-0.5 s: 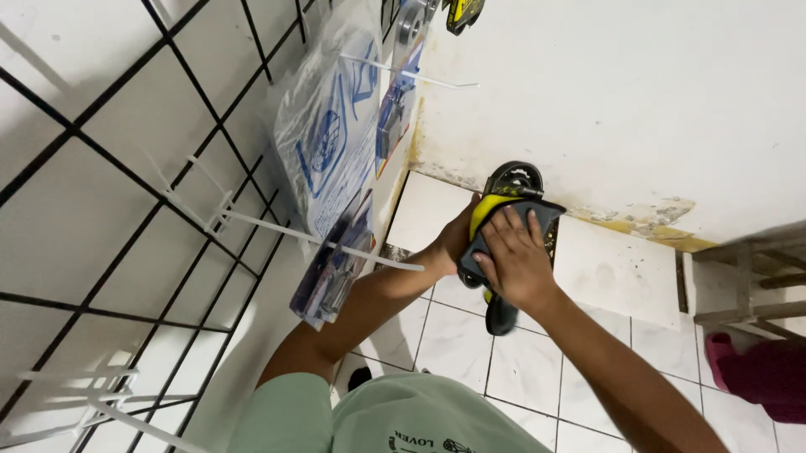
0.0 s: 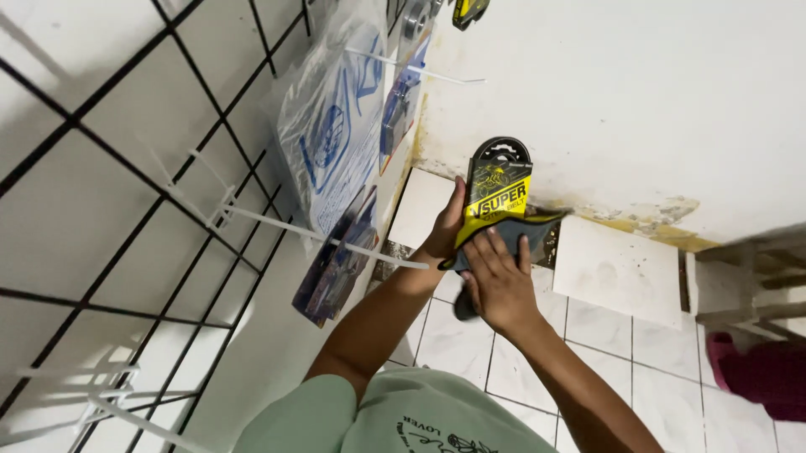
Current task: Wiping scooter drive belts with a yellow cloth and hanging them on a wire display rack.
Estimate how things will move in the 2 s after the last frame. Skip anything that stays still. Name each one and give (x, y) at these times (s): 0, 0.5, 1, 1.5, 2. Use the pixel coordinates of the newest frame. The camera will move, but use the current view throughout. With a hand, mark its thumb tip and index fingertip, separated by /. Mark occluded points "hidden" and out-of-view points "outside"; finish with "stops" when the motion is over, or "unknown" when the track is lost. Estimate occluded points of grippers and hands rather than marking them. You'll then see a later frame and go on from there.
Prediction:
packaged scooter drive belt: (497, 199) (523, 183) (492, 206) (511, 176) (502, 205)
yellow and grey cloth: (506, 242) (508, 248) (506, 243) (508, 246) (487, 278)
left hand: (455, 177)/(488, 189) (468, 198)/(506, 208) (461, 189)/(501, 204) (470, 190)/(501, 200) (458, 187)/(484, 183)
right hand: (462, 272)/(465, 239) (469, 248)/(484, 214) (492, 231)/(515, 196) (485, 239)/(508, 198) (463, 291)/(477, 252)

